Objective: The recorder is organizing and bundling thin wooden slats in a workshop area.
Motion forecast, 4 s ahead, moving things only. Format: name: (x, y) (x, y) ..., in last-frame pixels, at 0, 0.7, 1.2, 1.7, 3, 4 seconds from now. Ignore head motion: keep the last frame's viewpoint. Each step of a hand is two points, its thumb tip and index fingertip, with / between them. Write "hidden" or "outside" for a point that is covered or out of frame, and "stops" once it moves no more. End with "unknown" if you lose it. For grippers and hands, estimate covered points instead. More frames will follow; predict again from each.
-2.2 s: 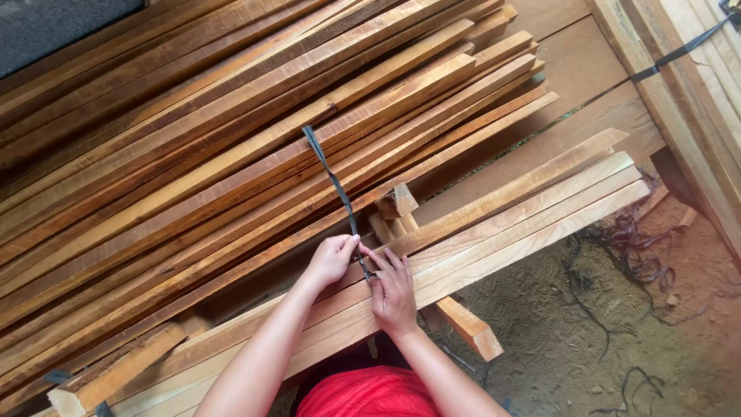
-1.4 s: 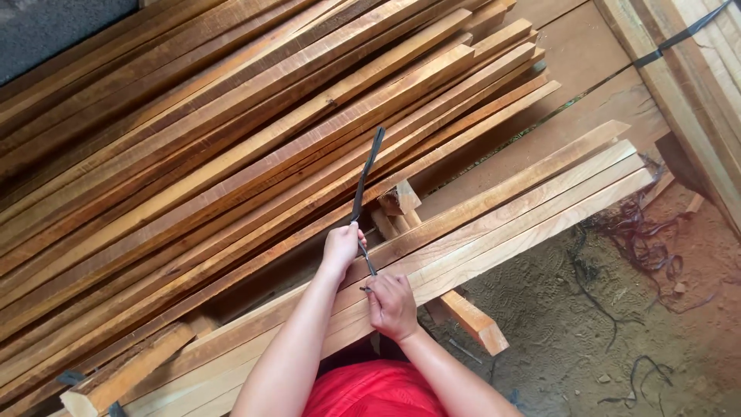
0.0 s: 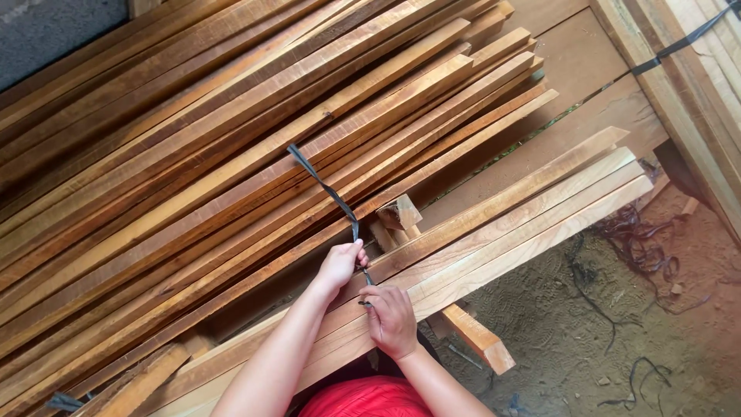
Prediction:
left hand: (361, 239)/(362, 258) (361, 240)/(361, 260) (368, 260)/(378, 253) (357, 243)/(362, 260) (358, 236)/(359, 251) (361, 232)/(365, 246)

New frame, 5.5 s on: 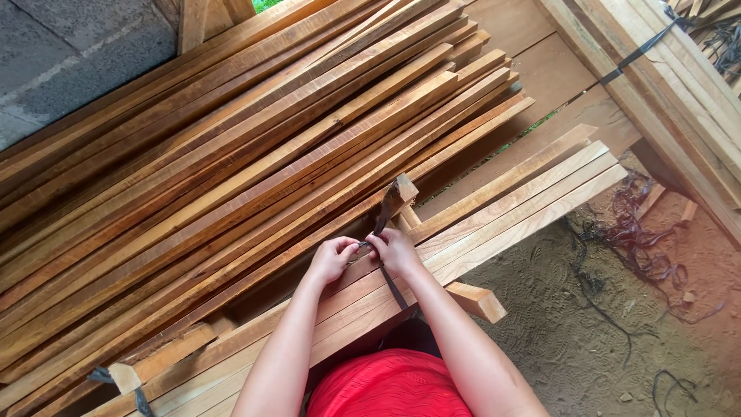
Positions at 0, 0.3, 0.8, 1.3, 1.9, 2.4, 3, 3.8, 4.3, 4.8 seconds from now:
left hand: (357, 247)/(358, 246) (363, 246)/(366, 244) (368, 245)/(371, 245) (367, 242)/(370, 245) (367, 238)/(371, 242) (373, 231)/(370, 235) (374, 238)/(378, 244) (364, 232)/(369, 242) stops
right hand: (370, 237)/(369, 242) (367, 237)/(369, 245) (371, 246)/(369, 236) (373, 247)/(374, 254) (373, 243)/(381, 247) (377, 268)/(385, 271) (368, 271)/(383, 279) (378, 258)/(376, 261) (368, 247)/(372, 246) (373, 247)/(375, 249)

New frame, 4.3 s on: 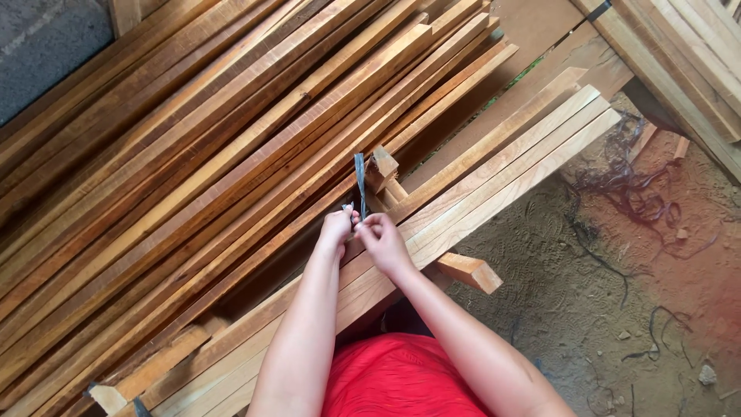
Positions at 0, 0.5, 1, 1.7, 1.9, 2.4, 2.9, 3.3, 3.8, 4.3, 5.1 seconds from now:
bundle of wooden slats: (330, 301) (330, 301) (330, 301) (330, 301) (330, 301) (330, 301) (310, 327) (311, 328) (304, 345) (296, 359) (290, 355)
black plastic tie strap: (360, 218) (360, 226) (357, 229) (358, 232) (361, 234) (362, 236) (361, 246) stops
left hand: (349, 205)/(357, 216) (352, 208)/(359, 218) (350, 209)/(357, 216) (349, 207)/(357, 217) (349, 204)/(355, 214) (338, 206)/(338, 214) (388, 314)/(348, 250) (390, 316)/(350, 251) (328, 357)/(336, 355) (283, 376)/(295, 364) (275, 382)/(299, 360)
right hand: (360, 226)/(364, 224) (365, 225)/(368, 227) (353, 234)/(361, 235) (364, 231)/(366, 247) (376, 230)/(375, 244) (381, 264)/(378, 263) (400, 268)/(388, 268) (402, 267)/(392, 272) (317, 330)/(318, 302) (281, 347)/(319, 302) (272, 347)/(303, 305)

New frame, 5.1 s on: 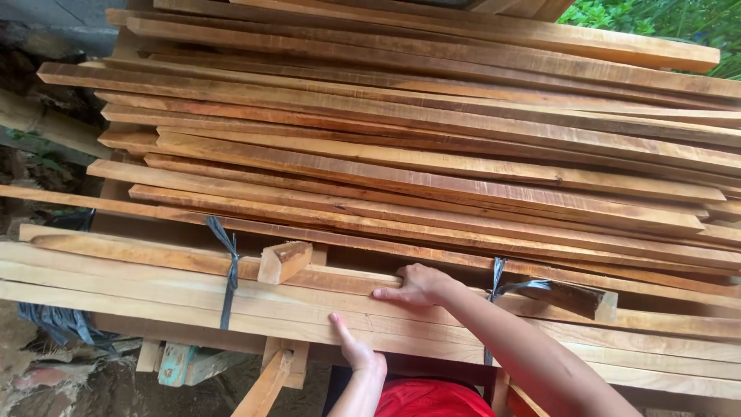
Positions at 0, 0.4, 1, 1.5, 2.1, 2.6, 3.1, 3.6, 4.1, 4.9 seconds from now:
bundle of wooden slats: (376, 313) (380, 316) (397, 336) (399, 319) (405, 380) (386, 389) (385, 384) (394, 356) (426, 346) (416, 386)
black plastic tie strap: (494, 292) (494, 292) (494, 292) (494, 292) (494, 292) (494, 292) (494, 292) (494, 292) (488, 367) (505, 399)
left hand: (332, 315)/(342, 313) (353, 321)/(349, 321) (360, 356)/(371, 278) (384, 328)/(365, 261) (378, 377)/(356, 318) (381, 393)/(361, 340) (382, 388)/(358, 339) (459, 323)/(441, 303) (544, 332)/(508, 316) (432, 337)/(418, 330)
right hand: (373, 295)/(400, 284) (377, 301)/(393, 271) (399, 370)/(403, 285) (414, 296)/(447, 283) (418, 374)/(467, 332) (415, 410)/(451, 354) (435, 343)/(452, 357) (501, 390)/(479, 387) (538, 347)/(504, 326) (475, 406)/(475, 406)

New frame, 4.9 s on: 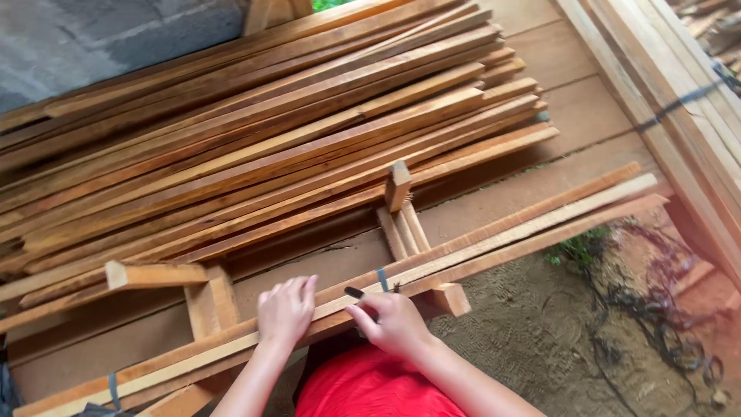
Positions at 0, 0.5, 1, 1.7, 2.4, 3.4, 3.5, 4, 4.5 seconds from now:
bundle of wooden slats: (301, 322) (301, 326) (301, 329) (259, 347) (237, 333) (293, 336) (293, 336) (289, 340) (276, 327)
left hand: (313, 282)/(308, 286) (294, 294)/(299, 304) (296, 298)/(294, 306) (67, 414)/outside (159, 381)/(183, 351) outside (283, 405)/(299, 402) (266, 339)/(292, 336) (270, 334)/(288, 326)
right hand: (351, 311)/(360, 315) (298, 299)/(320, 299) (311, 299)/(330, 304) (191, 366)/(209, 337) (92, 385)/(143, 345) (275, 291)/(297, 291) (306, 291)/(333, 293) (301, 307)/(335, 311) (286, 294)/(323, 283)

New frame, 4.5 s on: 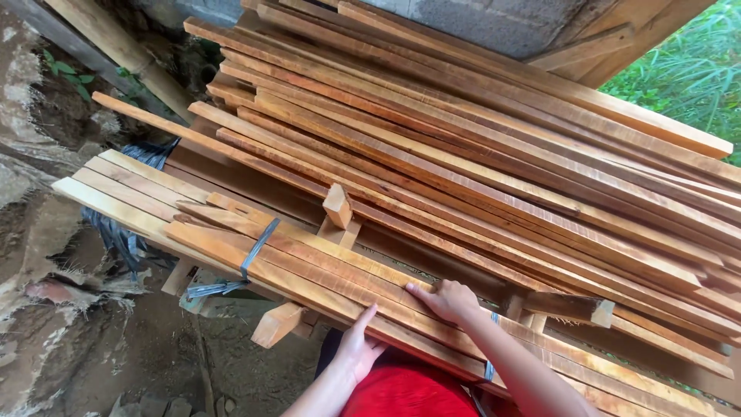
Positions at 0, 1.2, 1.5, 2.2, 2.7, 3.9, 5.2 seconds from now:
bundle of wooden slats: (376, 303) (388, 315) (414, 323) (427, 337) (420, 326) (364, 311) (326, 285)
black plastic tie strap: (490, 365) (490, 365) (490, 365) (496, 378) hidden (483, 333) (483, 333)
left hand: (372, 308)/(375, 306) (407, 361)/(396, 369) (519, 333)/(506, 306) (528, 352)/(503, 329) (457, 318)/(456, 302) (370, 314)/(367, 288) (205, 254)/(220, 259)
right hand: (409, 289)/(432, 300) (437, 341)/(436, 335) (492, 394)/(472, 386) (497, 375)/(476, 367) (474, 325)/(495, 316) (380, 295)/(405, 304) (240, 238)/(275, 232)

